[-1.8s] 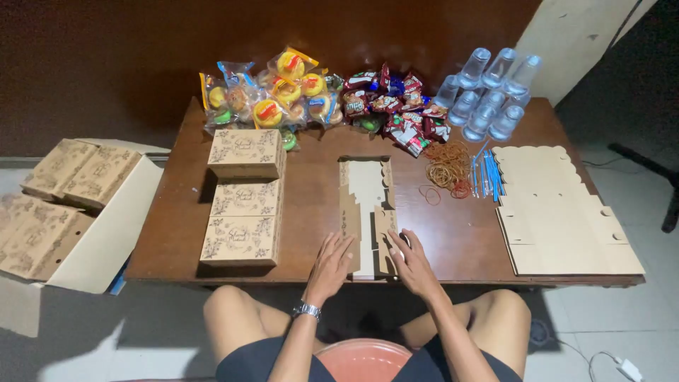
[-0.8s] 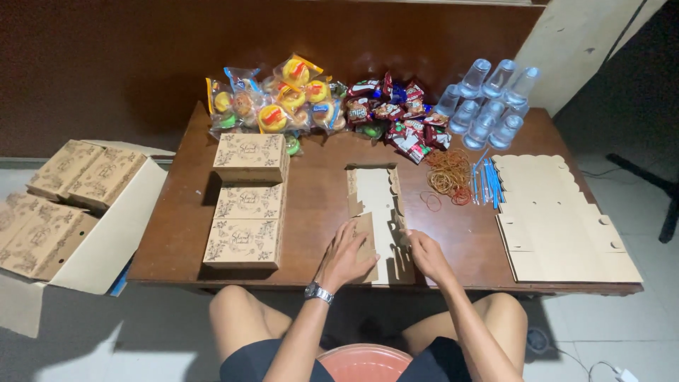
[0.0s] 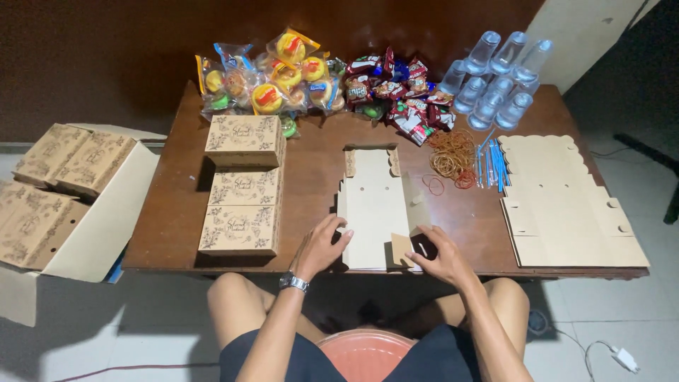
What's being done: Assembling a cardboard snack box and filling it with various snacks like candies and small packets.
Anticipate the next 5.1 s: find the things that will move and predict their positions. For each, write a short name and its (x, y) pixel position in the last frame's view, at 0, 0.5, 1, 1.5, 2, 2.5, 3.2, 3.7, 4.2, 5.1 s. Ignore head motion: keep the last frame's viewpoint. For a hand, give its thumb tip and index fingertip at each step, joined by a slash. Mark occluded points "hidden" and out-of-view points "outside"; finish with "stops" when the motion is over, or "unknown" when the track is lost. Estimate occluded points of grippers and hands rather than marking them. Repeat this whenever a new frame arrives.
left hand: (351, 236)/(346, 226) (344, 275)/(344, 224) (360, 266)/(343, 229) (341, 248)/(337, 230) (355, 267)/(347, 236) (363, 254)/(349, 232) (355, 231)/(341, 244) (356, 227)/(343, 236) (352, 233)/(345, 239) (348, 240)/(334, 235)
right hand: (409, 255)/(418, 226) (407, 264)/(420, 225) (404, 267)/(421, 225) (404, 269)/(421, 224) (403, 269)/(420, 225) (409, 248)/(418, 227) (415, 229)/(428, 234) (364, 239)/(366, 233) (349, 242)/(350, 240) (356, 243)/(353, 242)

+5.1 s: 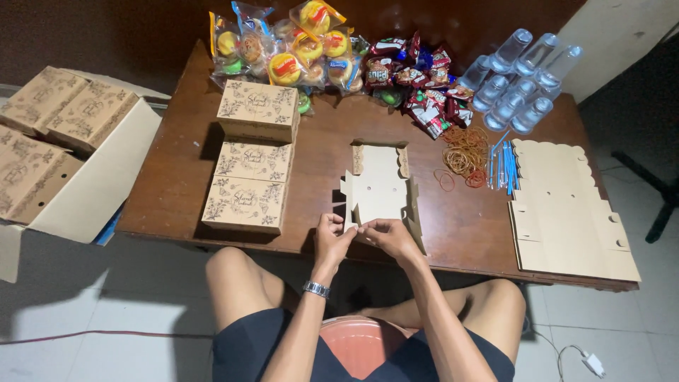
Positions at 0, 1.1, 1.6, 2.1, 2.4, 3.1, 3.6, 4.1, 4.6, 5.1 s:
unfilled foldable cardboard snack box: (380, 194) (379, 193) (383, 194) (386, 196) (387, 196) (387, 198) (395, 198) (390, 199) stops
left hand: (354, 229)/(340, 222) (357, 229)/(349, 221) (357, 233)/(348, 225) (352, 228)/(347, 222) (358, 230)/(354, 227) (356, 229)/(350, 224) (384, 225)/(374, 226) (419, 250)/(422, 239) (418, 246)/(417, 231) (422, 246)/(422, 231)
right hand: (363, 233)/(359, 231) (364, 230)/(363, 222) (364, 229)/(362, 219) (362, 231)/(354, 219) (362, 230)/(355, 219) (359, 230)/(354, 223) (457, 232)/(453, 231) (419, 249)/(419, 247) (420, 245)/(417, 242) (417, 243)/(413, 241)

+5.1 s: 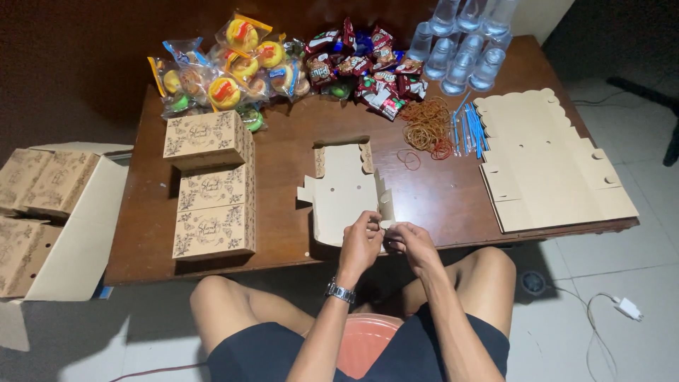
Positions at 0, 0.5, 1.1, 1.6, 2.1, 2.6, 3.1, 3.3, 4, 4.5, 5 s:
unfilled foldable cardboard snack box: (346, 192) (345, 193) (338, 199) stops
left hand: (382, 233)/(381, 217) (386, 235)/(383, 218) (387, 237)/(384, 218) (386, 238)/(383, 219) (388, 238)/(383, 219) (387, 237)/(383, 218) (388, 235)/(382, 218) (388, 235)/(382, 218) (384, 236)/(386, 218) (348, 220)/(345, 203) (313, 225)/(292, 212)
right hand: (390, 229)/(388, 227) (384, 228)/(387, 227) (384, 228)/(387, 228) (384, 227)/(386, 227) (383, 228)/(385, 228) (390, 226)/(390, 224) (390, 228)/(389, 230) (386, 226)/(387, 224) (379, 227)/(383, 225) (380, 213)/(390, 215) (372, 207)/(383, 188)

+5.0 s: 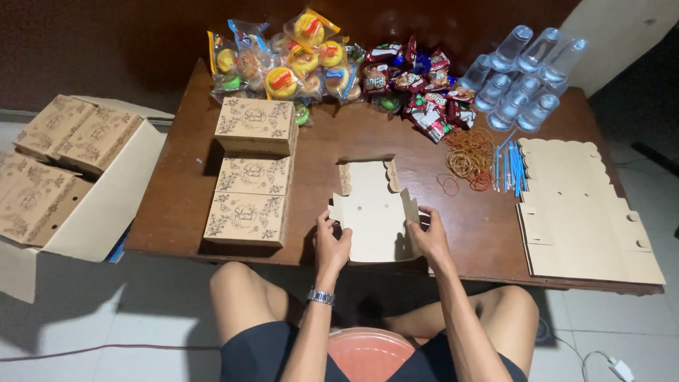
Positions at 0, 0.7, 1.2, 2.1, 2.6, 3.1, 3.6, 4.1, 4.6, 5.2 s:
left hand: (349, 231)/(328, 214) (347, 232)/(347, 200) (358, 226)/(347, 219) (354, 218)/(347, 215) (349, 222)/(348, 218) (353, 232)/(351, 219) (341, 230)/(338, 214) (342, 229)/(337, 217) (342, 229)/(338, 216) (350, 233)/(340, 217)
right hand: (407, 224)/(420, 208) (412, 223)/(409, 191) (401, 219)/(408, 212) (408, 220)/(404, 212) (349, 223)/(351, 222) (352, 222)/(347, 221) (352, 223)/(349, 222) (352, 223)/(348, 225) (346, 229)/(347, 224) (355, 226)/(352, 225)

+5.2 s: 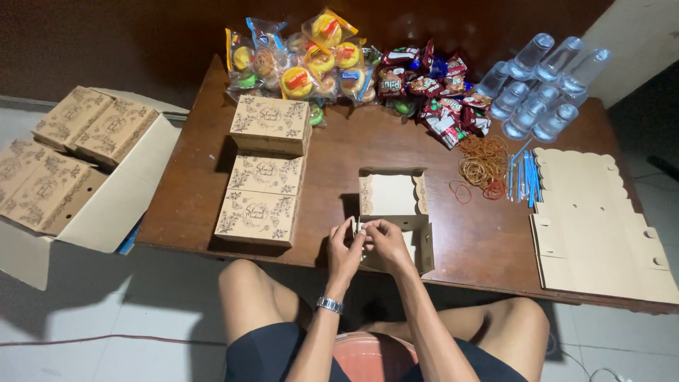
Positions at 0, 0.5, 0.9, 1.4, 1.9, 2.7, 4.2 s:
left hand: (361, 234)/(352, 218) (364, 244)/(356, 215) (365, 243)/(357, 211) (365, 241)/(358, 212) (405, 226)/(409, 222) (422, 230)/(422, 229) (427, 234)/(427, 232)
right hand: (365, 228)/(362, 227) (363, 229)/(361, 228) (363, 228)/(360, 229) (362, 227)/(356, 227) (439, 225)/(441, 224) (433, 234)/(428, 233) (428, 235)/(425, 238)

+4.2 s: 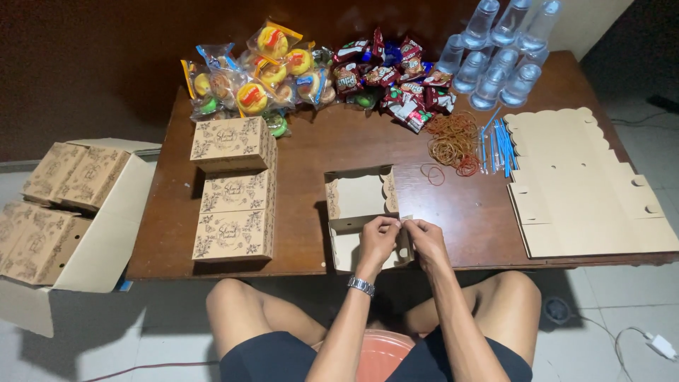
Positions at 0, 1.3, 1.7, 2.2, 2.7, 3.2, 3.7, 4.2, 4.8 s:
unfilled foldable cardboard snack box: (365, 221) (365, 221) (365, 221) (365, 220) (367, 221) (365, 220) (364, 221) (368, 231) (370, 238)
left hand: (397, 224)/(399, 222) (396, 224)/(397, 224) (396, 225)/(396, 222) (402, 223)/(396, 219) (398, 225)/(401, 223) (344, 192)/(338, 180) (332, 196)/(319, 169) (323, 216)/(327, 186) (321, 221)/(321, 200)
right hand: (401, 225)/(401, 228) (403, 224)/(403, 226) (409, 217)/(406, 223) (401, 223)/(403, 221) (398, 224)/(404, 219) (400, 226)/(405, 221) (395, 223)/(405, 222) (380, 201)/(406, 178) (413, 211)/(411, 179)

